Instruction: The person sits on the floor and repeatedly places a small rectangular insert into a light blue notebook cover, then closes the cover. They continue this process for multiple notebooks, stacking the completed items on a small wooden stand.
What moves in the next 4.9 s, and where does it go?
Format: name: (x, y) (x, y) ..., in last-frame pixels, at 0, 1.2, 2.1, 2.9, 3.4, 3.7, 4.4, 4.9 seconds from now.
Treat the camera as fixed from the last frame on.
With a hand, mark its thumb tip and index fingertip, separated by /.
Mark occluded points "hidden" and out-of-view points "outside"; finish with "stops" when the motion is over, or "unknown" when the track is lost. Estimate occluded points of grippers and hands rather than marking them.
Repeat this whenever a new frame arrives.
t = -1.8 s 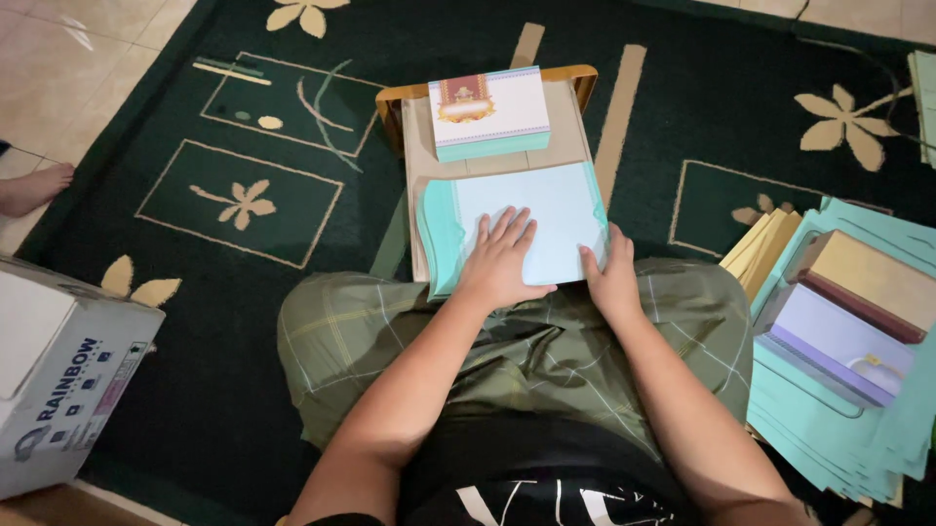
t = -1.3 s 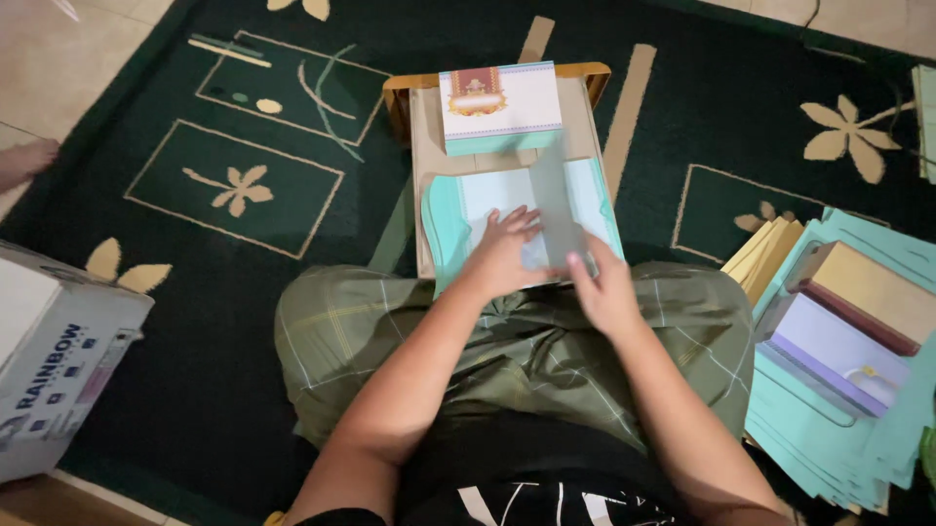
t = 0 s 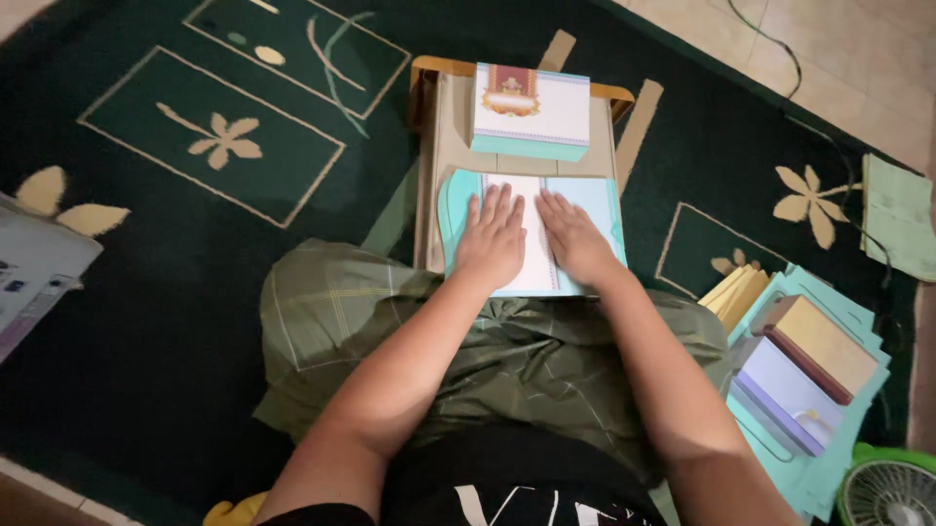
turquoise and white folding invitation card: (515, 234) (556, 242) (512, 242) stops
left hand: (525, 231)/(521, 199) (562, 206)/(565, 183) (540, 233)/(538, 193) (527, 243)/(517, 204) (525, 245)/(515, 207) (512, 234)/(514, 208) (525, 244)/(549, 234) (534, 239)/(531, 196)
right hand: (549, 234)/(537, 199) (649, 230)/(604, 214) (556, 269)/(544, 254) (566, 283)/(544, 249) (541, 227)/(514, 196) (555, 258)/(541, 226) (589, 226)/(571, 226) (549, 260)/(548, 242)

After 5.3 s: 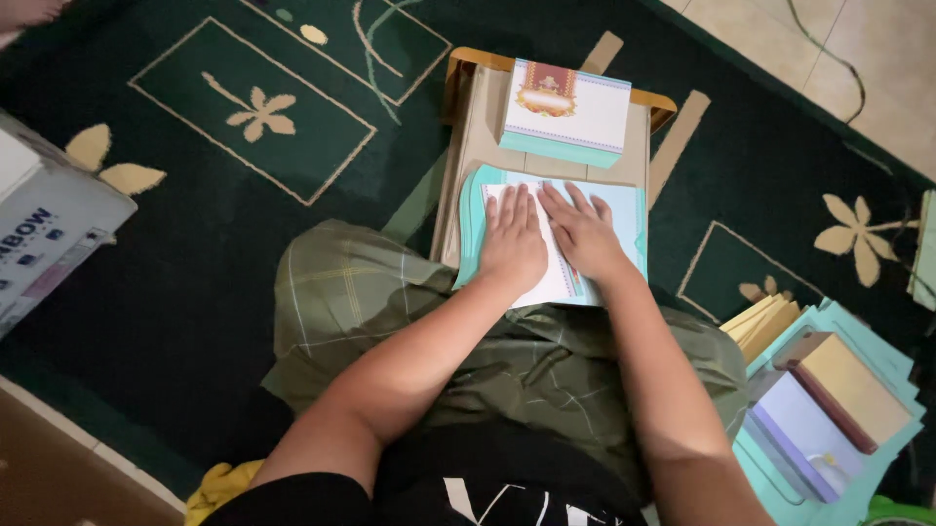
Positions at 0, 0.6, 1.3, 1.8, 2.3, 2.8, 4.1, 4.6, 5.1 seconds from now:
turquoise and white folding invitation card: (529, 244) (529, 243) (577, 218) (566, 177) (586, 98) (575, 103) stops
turquoise and white folding invitation card: (614, 219) (614, 219) (614, 219) (614, 219) (614, 219) (614, 219) (543, 234) (525, 232) (523, 230)
left hand: (537, 235)/(531, 198) (553, 304)/(549, 229) (542, 214)/(562, 207) (505, 177)/(508, 157) (538, 225)/(550, 190) (566, 260)/(566, 216) (559, 230)/(571, 214) (553, 258)/(557, 226) (545, 247)/(546, 205)
right hand: (556, 227)/(539, 198) (565, 283)/(565, 241) (602, 264)/(636, 217) (599, 232)/(604, 226) (634, 133)/(636, 124) (624, 135)/(636, 127) (564, 300)/(573, 258) (572, 288)/(564, 275) (558, 242)/(565, 207)

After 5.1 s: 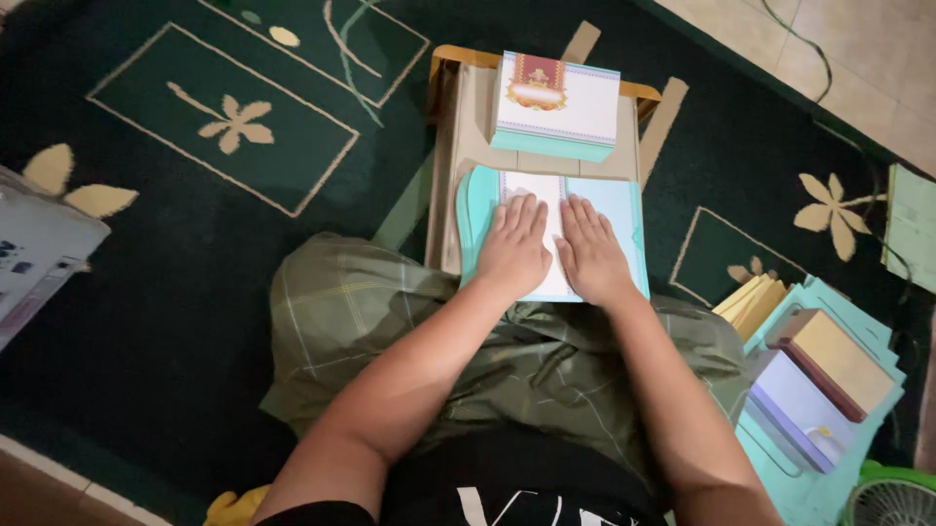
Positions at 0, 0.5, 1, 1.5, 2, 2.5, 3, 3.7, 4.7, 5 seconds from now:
turquoise and white folding invitation card: (526, 234) (531, 236) (531, 235) (533, 234) (530, 232) (533, 230) (535, 232) (611, 202) (519, 233) (521, 233)
left hand: (546, 248)/(544, 205) (544, 244)/(537, 201) (544, 241)/(538, 198) (544, 238)/(538, 196) (542, 236)/(540, 195) (540, 234)/(545, 191) (537, 232)/(543, 192) (537, 198)/(532, 186) (531, 240)/(534, 203) (528, 240)/(527, 199)
right hand: (559, 242)/(563, 206) (553, 221)/(557, 186) (564, 258)/(561, 219) (563, 258)/(588, 222) (556, 271)/(587, 242) (562, 252)/(569, 253) (569, 238)/(563, 239) (636, 220)/(677, 200) (559, 261)/(543, 228) (544, 221)/(533, 184)

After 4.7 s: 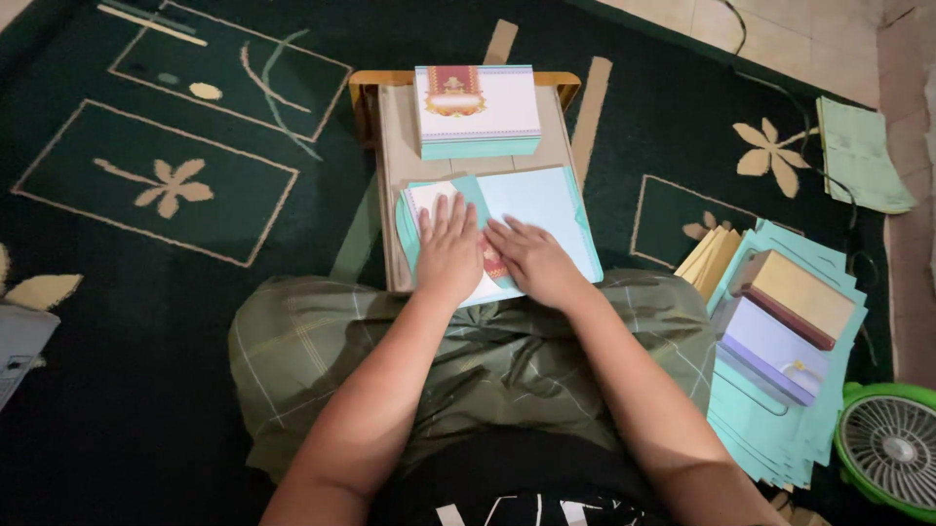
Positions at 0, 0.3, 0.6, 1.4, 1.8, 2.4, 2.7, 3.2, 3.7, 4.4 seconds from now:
left hand: (478, 244)/(472, 207) (476, 244)/(466, 205) (466, 236)/(462, 205) (483, 245)/(500, 240) (478, 234)/(468, 199) (466, 230)/(443, 194) (460, 225)/(434, 194) (479, 232)/(433, 193) (471, 228)/(444, 197) (506, 306)/(486, 234)
right hand: (506, 259)/(484, 230) (486, 222)/(467, 189) (518, 281)/(495, 245) (544, 251)/(531, 241) (511, 269)/(506, 263) (483, 249)/(476, 210) (488, 257)/(480, 219) (481, 243)/(476, 204) (466, 218)/(460, 182) (490, 185)/(481, 175)

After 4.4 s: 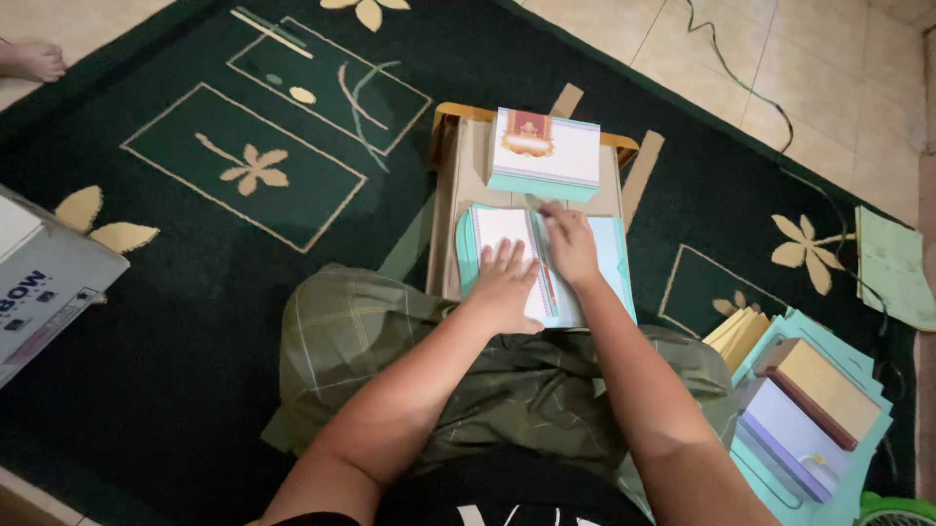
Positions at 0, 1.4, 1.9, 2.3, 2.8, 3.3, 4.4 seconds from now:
turquoise and white folding invitation card: (515, 263) (563, 215) (564, 127) (549, 144) stops
turquoise and white folding invitation card: (605, 260) (605, 260) (605, 260) (605, 260) (605, 260) (555, 256) (525, 255)
left hand: (544, 331)/(536, 261) (539, 234)/(524, 252) (527, 247)/(517, 205) (538, 276)/(555, 259) (568, 306)/(571, 270) (567, 308)/(566, 264) (537, 267)/(534, 235)
right hand: (548, 218)/(540, 208) (594, 210)/(590, 196) (611, 147)/(626, 126) (593, 164)/(621, 142) (612, 292)/(634, 278) (618, 300)/(636, 289) (566, 261)/(543, 234)

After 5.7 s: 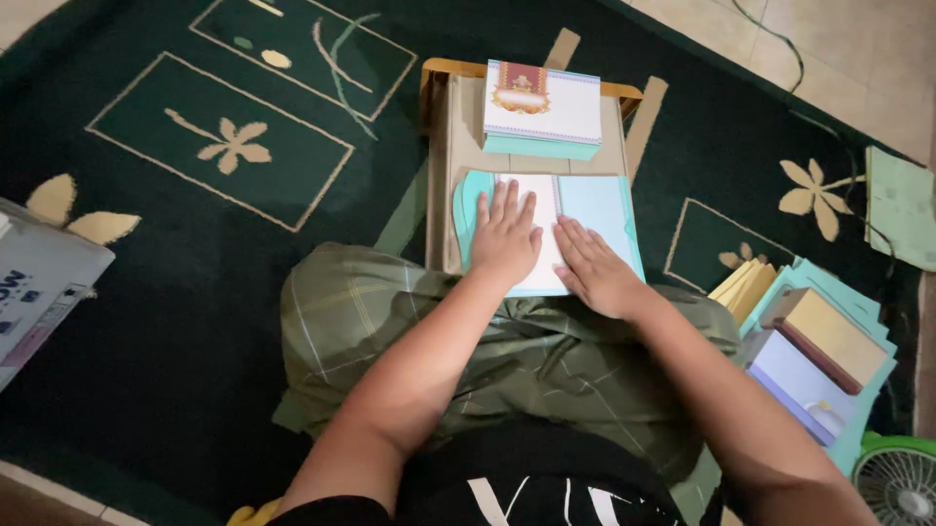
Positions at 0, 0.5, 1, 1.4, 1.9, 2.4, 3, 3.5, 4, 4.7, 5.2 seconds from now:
turquoise and white folding invitation card: (521, 234) (521, 236) (522, 234) (518, 233) (523, 233) (526, 228) (545, 185) (519, 234) (519, 235) (528, 234) (518, 236)
left hand: (542, 231)/(532, 196) (541, 233)/(529, 198) (543, 234)/(530, 198) (543, 233)/(531, 196) (528, 221)/(526, 195) (525, 221)/(528, 186) (515, 196)/(495, 171) (534, 234)/(535, 204) (523, 235)/(520, 200) (547, 250)/(564, 237) (538, 238)/(549, 232)
right hand: (558, 272)/(555, 231) (546, 231)/(549, 196) (556, 233)/(551, 200) (572, 232)/(576, 208) (561, 245)/(571, 243) (538, 239)/(544, 243) (601, 230)/(633, 200) (558, 263)/(561, 234) (535, 210)/(525, 177) (592, 239)/(588, 215) (585, 254)/(546, 248)

